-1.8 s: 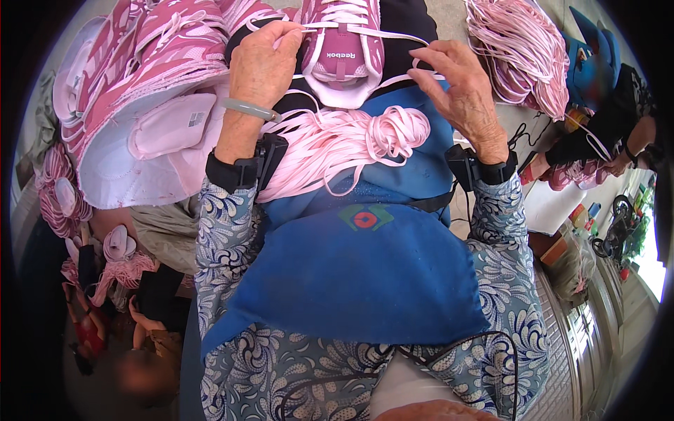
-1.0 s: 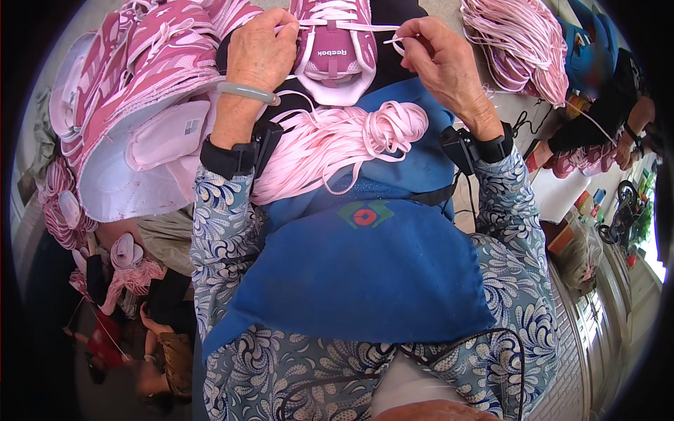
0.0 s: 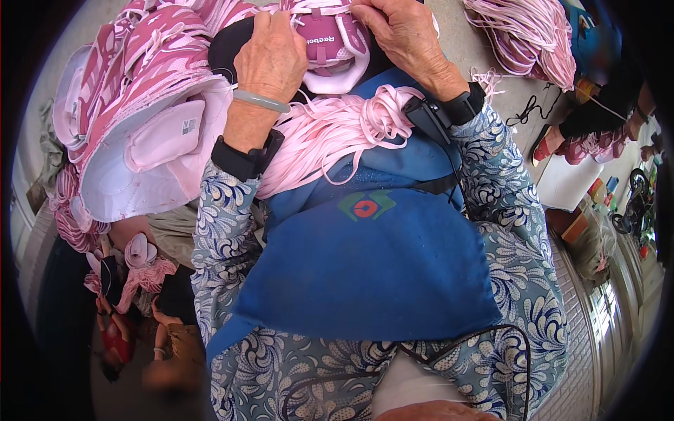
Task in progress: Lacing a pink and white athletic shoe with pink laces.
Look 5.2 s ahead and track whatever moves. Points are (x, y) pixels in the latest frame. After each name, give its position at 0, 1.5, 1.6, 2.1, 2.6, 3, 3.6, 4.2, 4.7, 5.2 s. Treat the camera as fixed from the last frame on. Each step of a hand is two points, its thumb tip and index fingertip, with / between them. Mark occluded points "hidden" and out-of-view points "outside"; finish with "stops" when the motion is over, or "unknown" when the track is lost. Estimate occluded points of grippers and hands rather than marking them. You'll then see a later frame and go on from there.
pink and white athletic shoe: (324, 29) (328, 7) (329, 8) (323, 3) (322, 11) stops
pink shoelace: (322, 9) outside outside outside (297, 32) (274, 41) (322, 26) (330, 35) (332, 28) (324, 29)
left hand: (296, 30)/(284, 18) (315, 15)/(312, 9) (311, 20)/(310, 13) (366, 84)/(355, 76) (401, 247)/(402, 238) (475, 343)/(483, 340) (340, 32)/(365, 48) (333, 77)/(337, 99) outside (276, 17)/(271, 29)
right hand: (360, 9)/(365, 9) (362, 23)/(367, 9) (367, 19)/(372, 5) (359, 22)/(354, 5) (345, 17)/(344, 3) (352, 77)/(338, 96) (334, 274)/(348, 262) (346, 51)/(329, 70) (342, 72)/(329, 94) (329, 135)/(338, 154)

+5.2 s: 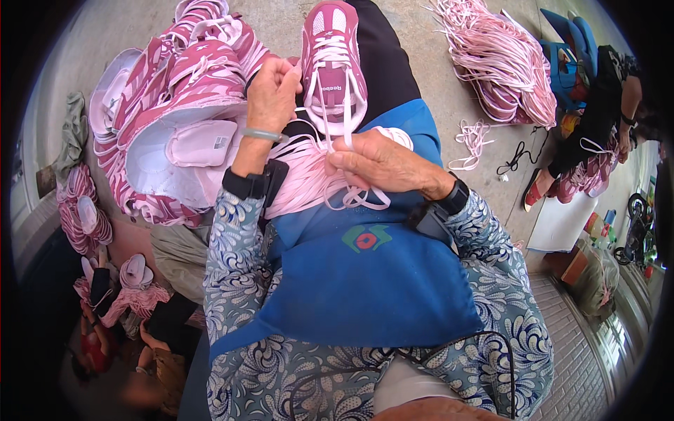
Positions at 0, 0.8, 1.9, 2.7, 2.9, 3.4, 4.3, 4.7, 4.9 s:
pink shoelace: (335, 80) (331, 68) (333, 65) (330, 67) (330, 67) (334, 63) (326, 69) (332, 64) (336, 64)
left hand: (300, 68)/(295, 77) (341, 100)/(348, 109) (345, 93)/(341, 104) (323, 114)/(331, 124) (321, 108)/(331, 120) (359, 101)/(365, 103) (222, 154)/(250, 162) (65, 282)/(63, 274) (90, 202)/(95, 174)
right hand: (334, 156)/(339, 174) (352, 66)/(356, 58) (353, 62)/(361, 61) (360, 65)/(365, 67) (355, 84)/(360, 68) (368, 83)/(367, 64) (385, 58)/(382, 71) (421, 51)/(420, 57) (429, 46)/(425, 50)

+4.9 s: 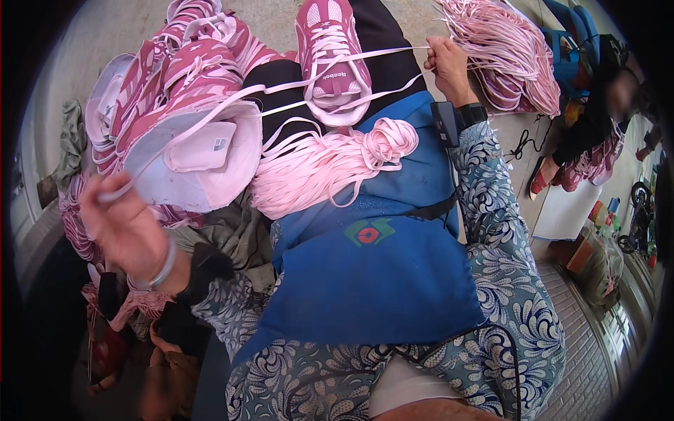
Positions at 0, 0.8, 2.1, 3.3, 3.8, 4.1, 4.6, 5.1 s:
left hand: (90, 219)/(93, 190) (296, 67)/(290, 72) (298, 65)/(294, 67) (305, 66)/(297, 64) (307, 79)/(301, 66) (295, 75)/(299, 63) (307, 74)/(310, 64) (309, 70)/(311, 64)
right hand: (430, 37)/(426, 41) (387, 90)/(385, 85) (365, 66)/(366, 62) (370, 60)/(373, 59) (362, 60)/(369, 58) (354, 59)/(363, 62) (356, 75)/(370, 61) (359, 69)/(353, 54)

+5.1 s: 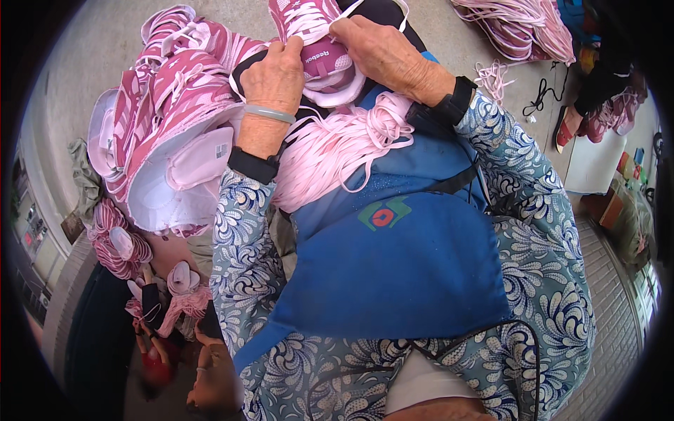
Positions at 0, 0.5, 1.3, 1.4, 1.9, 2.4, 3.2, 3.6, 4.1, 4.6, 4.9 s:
pink and white athletic shoe: (315, 42) (302, 43) stops
pink shoelace: (312, 32) (299, 25) (308, 22) (304, 28) (295, 43) (303, 43) (304, 39) (296, 46) (301, 44) (313, 42) (311, 38)
left hand: (294, 55)/(294, 48) (293, 60)/(282, 49) (295, 53)/(289, 51) (289, 55)/(279, 56) (329, 67)/(356, 78) (388, 112)/(395, 132) (305, 68)/(327, 83) (314, 95)/(336, 126) (350, 99)/(362, 139) (219, 51)/(233, 31) (255, 71)/(274, 63)
right hand: (346, 42)/(336, 27) (307, 84)/(301, 77) (305, 59)/(307, 49) (307, 63)/(316, 57) (324, 221)/(328, 214) (339, 77)/(329, 97) (357, 93)/(358, 95) (336, 57)/(304, 66) (321, 76)/(312, 96) outside outside

